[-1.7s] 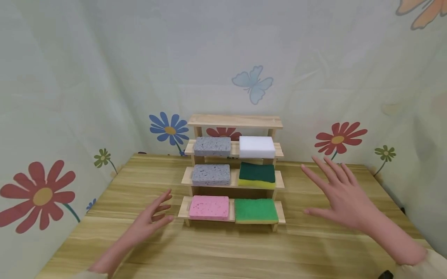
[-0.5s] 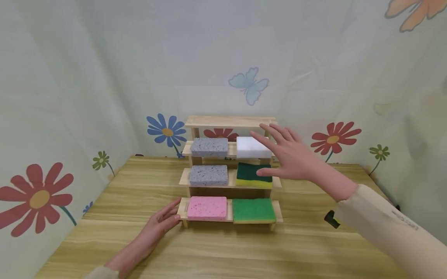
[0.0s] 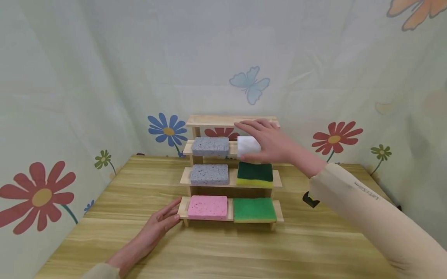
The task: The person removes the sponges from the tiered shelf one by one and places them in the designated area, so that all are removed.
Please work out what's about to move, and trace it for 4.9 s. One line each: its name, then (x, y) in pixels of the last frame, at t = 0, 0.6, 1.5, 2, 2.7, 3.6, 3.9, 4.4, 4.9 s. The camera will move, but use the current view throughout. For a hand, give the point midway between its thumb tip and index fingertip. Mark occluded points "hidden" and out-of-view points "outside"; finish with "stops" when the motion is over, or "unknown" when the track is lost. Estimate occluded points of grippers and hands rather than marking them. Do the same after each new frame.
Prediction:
gray speckled sponge: (210, 146) (210, 146) (210, 146) (211, 146) (211, 145) (212, 140) (213, 137) (231, 127) (259, 121)
right hand: (233, 141) (216, 140) (216, 144) (217, 146) (217, 145) (218, 139) (222, 135) (241, 126) (269, 122)

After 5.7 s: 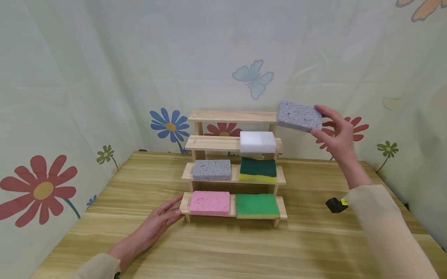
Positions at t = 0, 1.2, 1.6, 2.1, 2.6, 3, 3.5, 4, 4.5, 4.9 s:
gray speckled sponge: (300, 117) (309, 145) (308, 156) (303, 169) (299, 177) stops
right hand: (308, 118) (314, 145) (311, 155) (305, 167) (300, 174) (300, 175) (300, 175) (299, 175) (301, 169) (295, 156)

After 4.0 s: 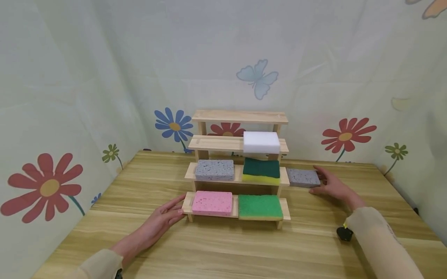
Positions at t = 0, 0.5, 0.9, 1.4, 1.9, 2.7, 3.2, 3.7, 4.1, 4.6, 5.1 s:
white sponge: (261, 142) (261, 142) (261, 142) (261, 142) (261, 142) (261, 142) (261, 142) (273, 137) (287, 134) (305, 137) (322, 139)
right hand: (304, 176) (305, 170) (300, 157) (292, 150) (280, 142) (269, 139) (267, 139) (279, 135) (294, 135) (312, 140) (326, 141)

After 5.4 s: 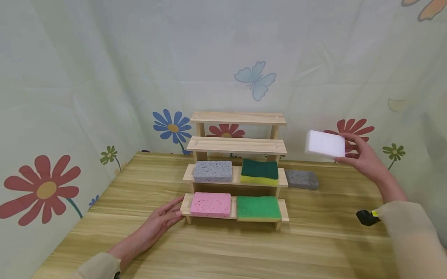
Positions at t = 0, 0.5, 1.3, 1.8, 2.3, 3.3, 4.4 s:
white sponge: (325, 144) (332, 154) (341, 175) (341, 181) stops
right hand: (330, 146) (334, 155) (344, 174) (342, 180) (343, 181) (345, 181) (329, 159)

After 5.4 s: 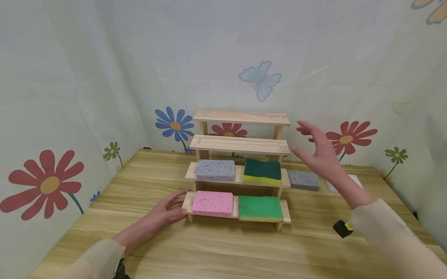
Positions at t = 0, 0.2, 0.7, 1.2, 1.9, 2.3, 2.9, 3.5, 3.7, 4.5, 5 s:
gray speckled sponge: (215, 170) (215, 170) (215, 170) (215, 170) (215, 170) (215, 170) (215, 170) (214, 165) (213, 161) (231, 152) (257, 150)
right hand: (289, 136) (276, 138) (236, 156) (222, 162) (221, 166) (222, 168) (222, 169) (220, 163) (221, 160) (240, 153) (266, 152)

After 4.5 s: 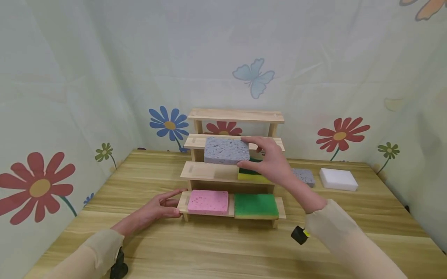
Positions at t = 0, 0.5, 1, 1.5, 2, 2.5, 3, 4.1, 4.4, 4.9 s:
gray speckled sponge: (226, 151) (252, 148) (285, 157) (301, 165) (310, 173) (311, 182) (311, 194) (305, 203) stops
right hand: (235, 151) (260, 150) (292, 158) (305, 167) (315, 173) (316, 182) (313, 192) (307, 202) stops

